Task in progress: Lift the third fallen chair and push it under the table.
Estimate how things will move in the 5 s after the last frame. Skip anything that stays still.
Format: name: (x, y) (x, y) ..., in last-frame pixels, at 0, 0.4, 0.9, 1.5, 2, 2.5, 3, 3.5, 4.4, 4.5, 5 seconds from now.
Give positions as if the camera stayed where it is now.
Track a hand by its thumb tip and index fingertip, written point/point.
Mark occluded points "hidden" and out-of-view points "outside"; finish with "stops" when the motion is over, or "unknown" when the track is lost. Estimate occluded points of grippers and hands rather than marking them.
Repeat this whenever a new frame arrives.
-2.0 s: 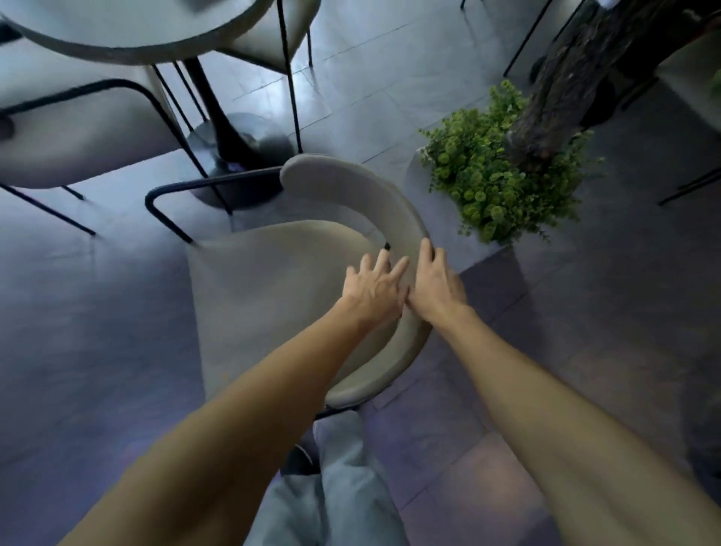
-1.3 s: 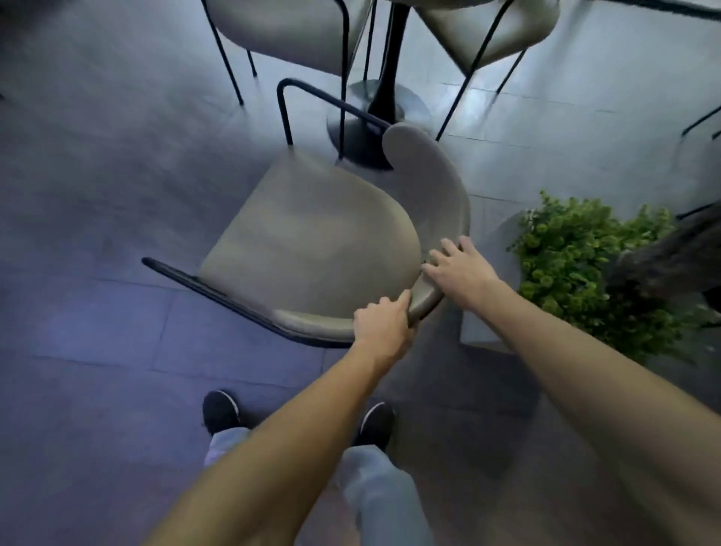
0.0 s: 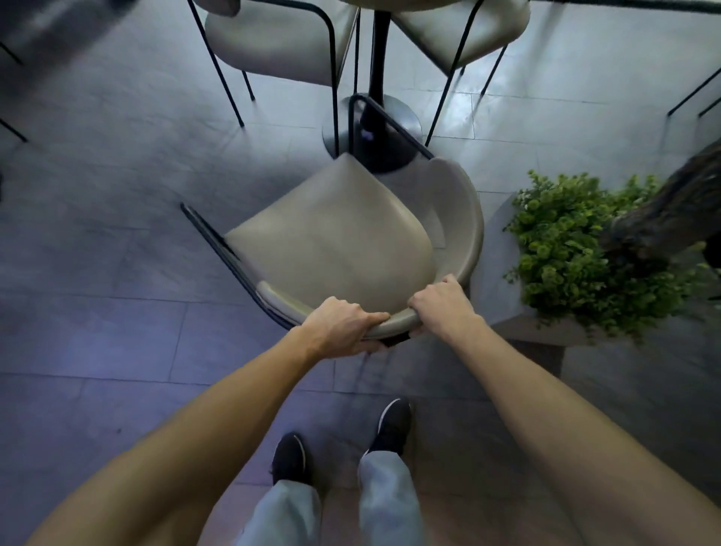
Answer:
beige armchair with black metal frame: (349, 242) (387, 214) (402, 192) (403, 150) (396, 132) (395, 128) (384, 120) (378, 114) (374, 127) stops
left hand: (386, 342)/(389, 313) (344, 266)/(356, 266) (367, 232)/(377, 230) (382, 181)/(393, 176) (379, 151)/(390, 145) (374, 151)/(388, 143) (339, 133)/(354, 126) (323, 121)/(336, 118) (318, 139)/(328, 139) (314, 140)/(325, 141) (328, 152)/(326, 136)
right hand: (411, 327)/(420, 308) (412, 293)/(406, 275) (432, 255)/(421, 239) (442, 195)/(431, 182) (434, 163)/(426, 151) (430, 159)/(424, 151) (391, 146)/(389, 137) (375, 143)/(372, 132) (367, 159)/(365, 149) (364, 163)/(362, 153) (368, 166)/(360, 155)

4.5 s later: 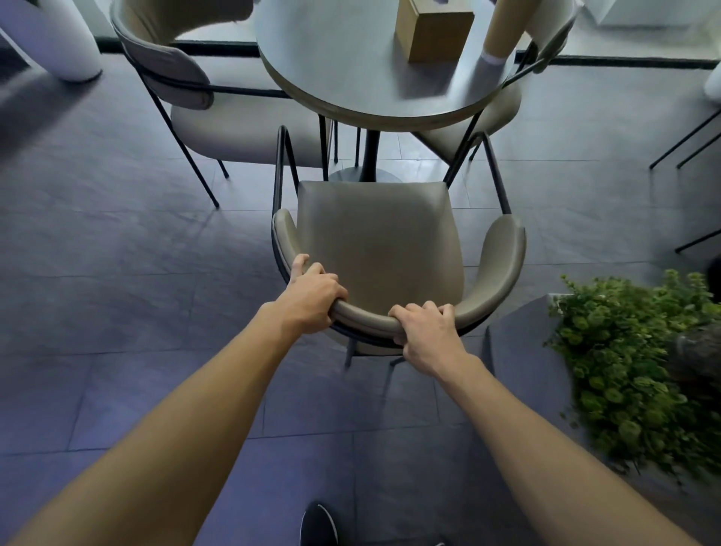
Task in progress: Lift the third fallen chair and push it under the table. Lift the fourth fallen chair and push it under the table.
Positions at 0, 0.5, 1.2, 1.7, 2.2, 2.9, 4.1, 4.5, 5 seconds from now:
beige armchair with black metal frame: (383, 245) (383, 247) (367, 268) stops
beige armchair with black metal frame: (237, 113) (237, 113) (237, 113) (237, 113) (237, 113) (237, 113) (256, 104) (252, 99) (252, 90)
left hand: (333, 308)/(345, 304) (352, 321)/(345, 295) (258, 223)/(247, 203) outside outside outside (147, 10)/(152, 20) outside/(158, 2) outside
right hand: (399, 332)/(394, 315) (404, 333)/(390, 315) (278, 234)/(295, 195) (90, 31)/(138, 6) outside outside (122, 26)/(138, 30) (125, 10)/(139, 15) outside

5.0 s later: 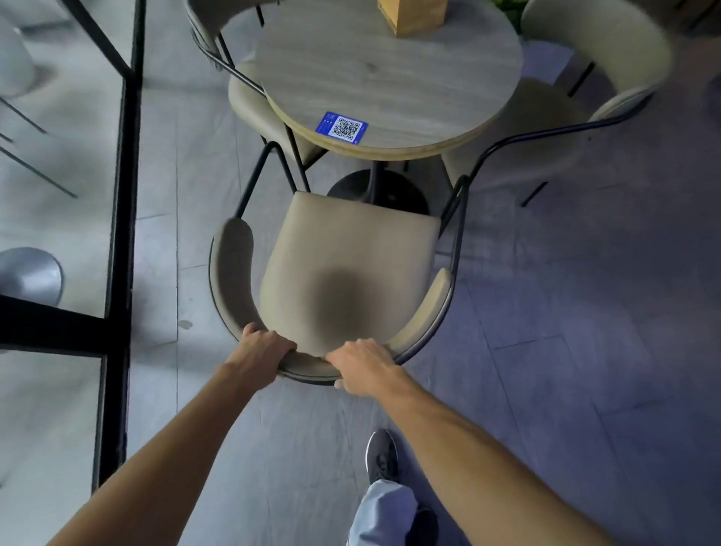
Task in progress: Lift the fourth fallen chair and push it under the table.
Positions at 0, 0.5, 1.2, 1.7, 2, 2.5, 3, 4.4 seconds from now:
beige armchair with black metal frame: (344, 274) (341, 278) (329, 277) (332, 275) (327, 271) (322, 265) (328, 255) (309, 257)
left hand: (268, 359)/(284, 356) (289, 369)/(295, 353) (269, 371)/(268, 355) (286, 372)/(280, 354) (283, 367)/(280, 344) (266, 358)/(273, 337) (270, 339)/(278, 318) (240, 334)/(243, 295)
right hand: (339, 375)/(332, 360) (332, 384)/(330, 359) (316, 385)/(315, 366) (325, 383)/(324, 358) (325, 371)/(321, 344) (309, 364)/(310, 345) (309, 343)/(310, 317) (254, 337)/(278, 310)

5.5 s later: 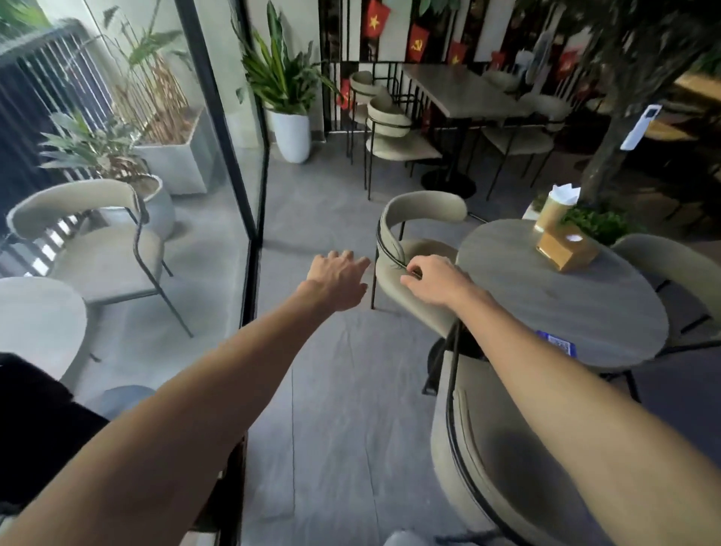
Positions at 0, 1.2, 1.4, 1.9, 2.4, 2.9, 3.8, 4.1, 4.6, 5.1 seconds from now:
beige armchair with black metal frame: (422, 253) (422, 253) (422, 253) (422, 253) (425, 244) (420, 241) (420, 235) stops
left hand: (368, 284)/(363, 263) (386, 188)/(401, 192) (396, 191)/(411, 199) (394, 194)/(402, 209) (395, 201)/(393, 209) (389, 199)/(387, 209) (391, 194)/(393, 202) (396, 194)/(403, 202) stops
right hand: (407, 275)/(408, 273) (388, 190)/(396, 200) (390, 198)/(401, 209) (388, 196)/(398, 215) (381, 216)/(384, 219) (375, 213)/(379, 216) (379, 206)/(381, 209) stops

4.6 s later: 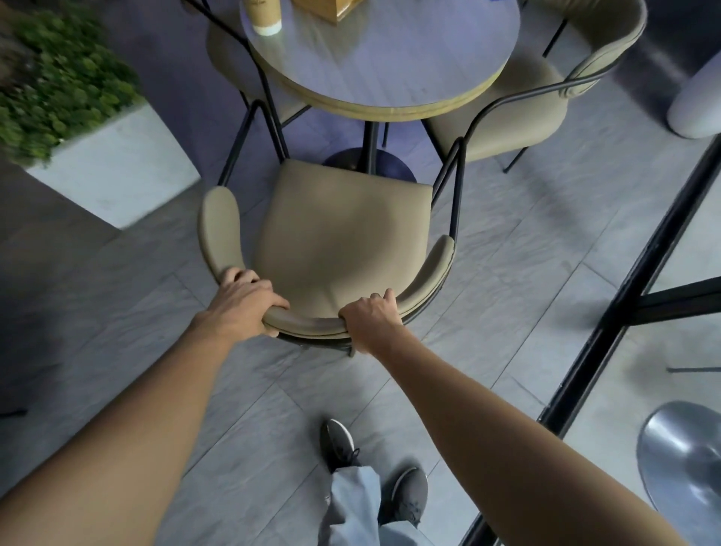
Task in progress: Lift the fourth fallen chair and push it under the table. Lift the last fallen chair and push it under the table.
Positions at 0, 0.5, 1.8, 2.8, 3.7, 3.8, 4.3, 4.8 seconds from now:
beige armchair with black metal frame: (340, 239) (341, 238) (336, 239) (337, 236) (318, 232) stops
left hand: (283, 331)/(293, 304) (281, 332)/(281, 307) (257, 323)/(263, 297) (260, 318)/(269, 291) (310, 290)/(317, 229) (335, 275)/(341, 206) (548, 223)/(521, 175) (688, 112)/(657, 88)
right hand: (358, 319)/(352, 321) (352, 327)/(352, 324) (330, 318)/(331, 317) (331, 313)/(331, 312) (309, 292)/(331, 240) (333, 278)/(353, 220) (584, 243)/(566, 188) (708, 127)/(685, 86)

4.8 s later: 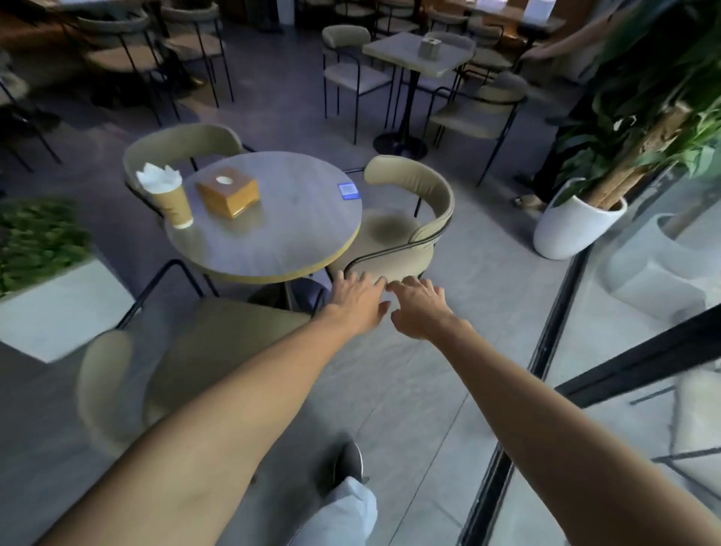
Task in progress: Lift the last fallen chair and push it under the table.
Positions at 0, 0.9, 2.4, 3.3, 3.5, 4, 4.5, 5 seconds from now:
beige armchair with black metal frame: (392, 225) (392, 225) (399, 216) stops
left hand: (387, 302)/(377, 285) (478, 181)/(467, 178) (452, 198)/(447, 202) (455, 205)/(452, 205) (457, 203)/(452, 203) (455, 206)/(448, 205) (449, 174)/(441, 181) (418, 122)/(407, 123)
right hand: (396, 311)/(390, 285) (497, 179)/(483, 171) (436, 181)/(434, 189) (443, 187)/(440, 194) (443, 186)/(441, 192) (442, 186)/(443, 190) (450, 178)/(442, 183) (417, 131)/(404, 134)

